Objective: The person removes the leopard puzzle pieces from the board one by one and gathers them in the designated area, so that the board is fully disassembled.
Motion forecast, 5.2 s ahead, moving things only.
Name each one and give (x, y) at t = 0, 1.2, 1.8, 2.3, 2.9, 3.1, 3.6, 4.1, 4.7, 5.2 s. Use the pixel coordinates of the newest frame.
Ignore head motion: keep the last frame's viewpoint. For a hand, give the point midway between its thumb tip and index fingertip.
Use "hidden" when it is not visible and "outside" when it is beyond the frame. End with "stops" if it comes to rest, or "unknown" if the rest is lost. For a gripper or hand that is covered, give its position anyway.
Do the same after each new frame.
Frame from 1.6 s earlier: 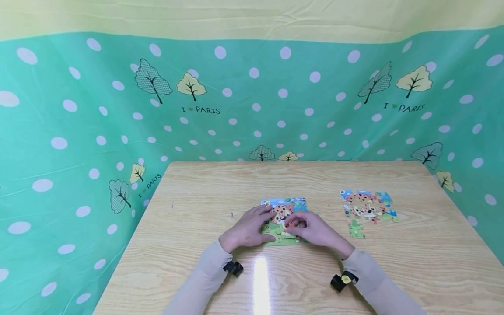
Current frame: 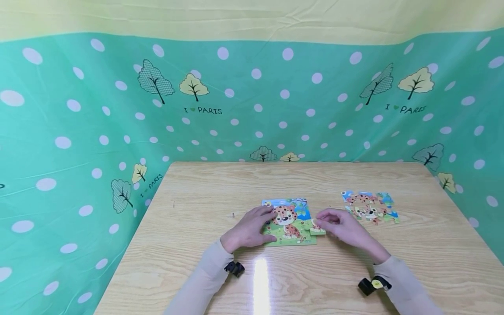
leopard body puzzle piece: (317, 227) (354, 225) (376, 227) (380, 233) stops
right hand: (315, 223) (354, 218) (377, 218) (382, 226) (369, 222) (355, 222) (331, 223) (315, 224) (299, 232) (297, 233)

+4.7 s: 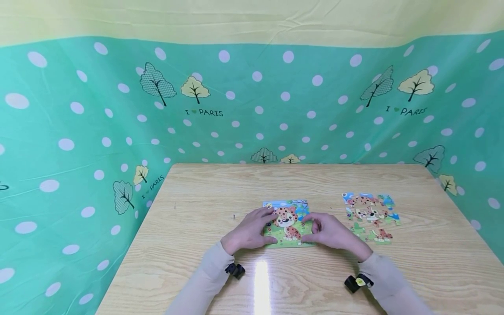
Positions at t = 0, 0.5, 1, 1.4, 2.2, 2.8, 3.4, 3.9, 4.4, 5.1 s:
green leopard tail puzzle piece: (307, 236) (307, 236) (307, 235) (308, 236) (308, 235) (307, 235) (309, 231) (322, 228) (342, 226) (365, 222)
right hand: (299, 233) (298, 235) (298, 234) (300, 228) (300, 226) (300, 226) (306, 220) (320, 216) (338, 215) (363, 211)

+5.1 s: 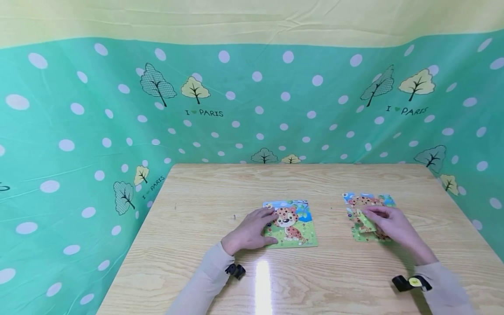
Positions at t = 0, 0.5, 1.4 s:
green leopard tail puzzle piece: (365, 222) (393, 224) (403, 234)
right hand: (363, 212) (393, 212) (405, 221)

